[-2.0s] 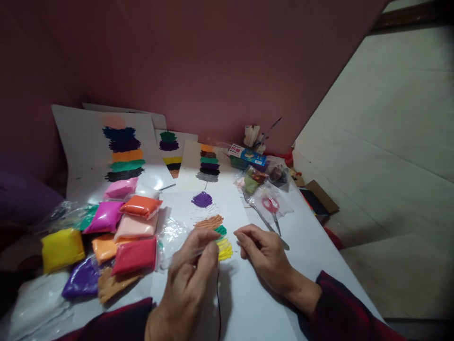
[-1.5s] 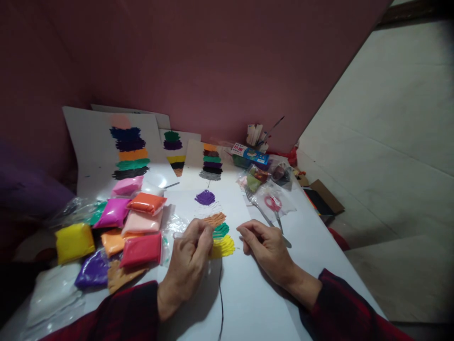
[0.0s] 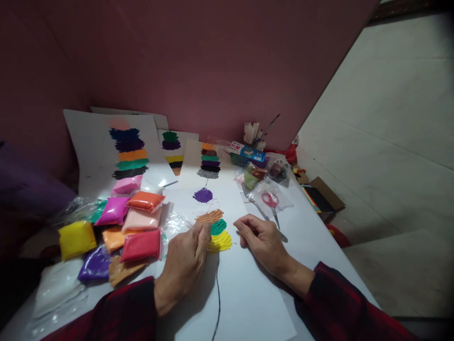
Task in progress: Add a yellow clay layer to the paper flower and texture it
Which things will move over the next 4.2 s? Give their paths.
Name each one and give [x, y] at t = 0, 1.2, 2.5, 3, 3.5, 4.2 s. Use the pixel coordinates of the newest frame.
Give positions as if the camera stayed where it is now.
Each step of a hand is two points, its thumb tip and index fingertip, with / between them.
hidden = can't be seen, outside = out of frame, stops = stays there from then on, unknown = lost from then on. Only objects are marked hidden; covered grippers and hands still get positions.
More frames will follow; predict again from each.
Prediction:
left hand: [208, 225]/[207, 243] [199, 225]/[200, 241] [202, 228]/[200, 247] [207, 231]/[203, 252] [210, 235]/[204, 254] [208, 237]/[202, 253]

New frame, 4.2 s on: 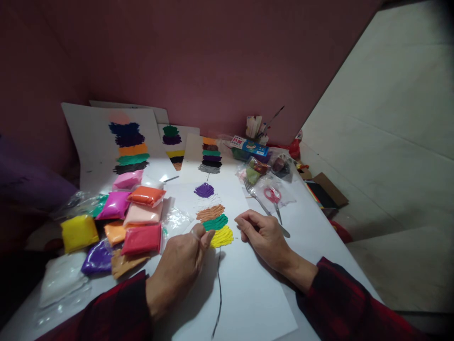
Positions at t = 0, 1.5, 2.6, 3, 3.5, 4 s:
clear plastic fork: [201, 241] hidden hidden [196, 251] [237, 296] [246, 301]
left hand: [209, 231]/[203, 248] [206, 230]/[200, 249] [201, 230]/[197, 247] [196, 234]/[197, 254] [249, 331]/[242, 330] [253, 332]/[240, 323]
right hand: [239, 219]/[238, 229] [239, 219]/[238, 229] [239, 219]/[238, 229] [239, 219]/[239, 230] [240, 215]/[240, 226] [257, 206]/[249, 215]

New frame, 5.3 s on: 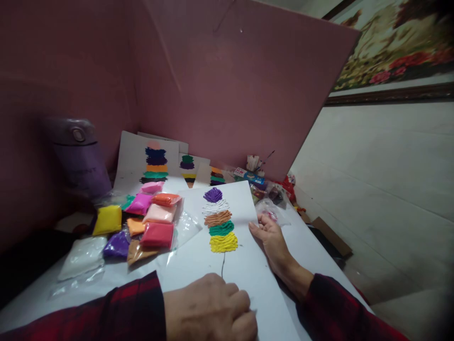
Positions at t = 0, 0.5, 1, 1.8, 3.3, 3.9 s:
white paper with layered clay flower: [221, 247] [226, 235] [228, 229] [227, 231] [224, 236] [224, 238]
clear plastic fork: hidden hidden hidden hidden [253, 312] [259, 333]
left hand: [250, 335]/[241, 325] outside unknown
right hand: [247, 221]/[250, 221] [255, 216]/[258, 211] [261, 213]/[264, 208] [258, 214]/[261, 208] [253, 217]/[257, 212] [251, 218]/[254, 213]

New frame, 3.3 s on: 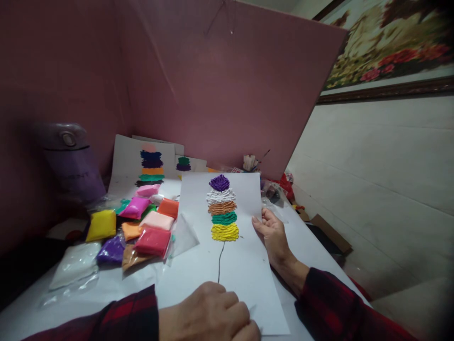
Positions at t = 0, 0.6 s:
clear plastic fork: [251, 313] [258, 334]
left hand: [255, 336]/[246, 336] outside/[246, 338]

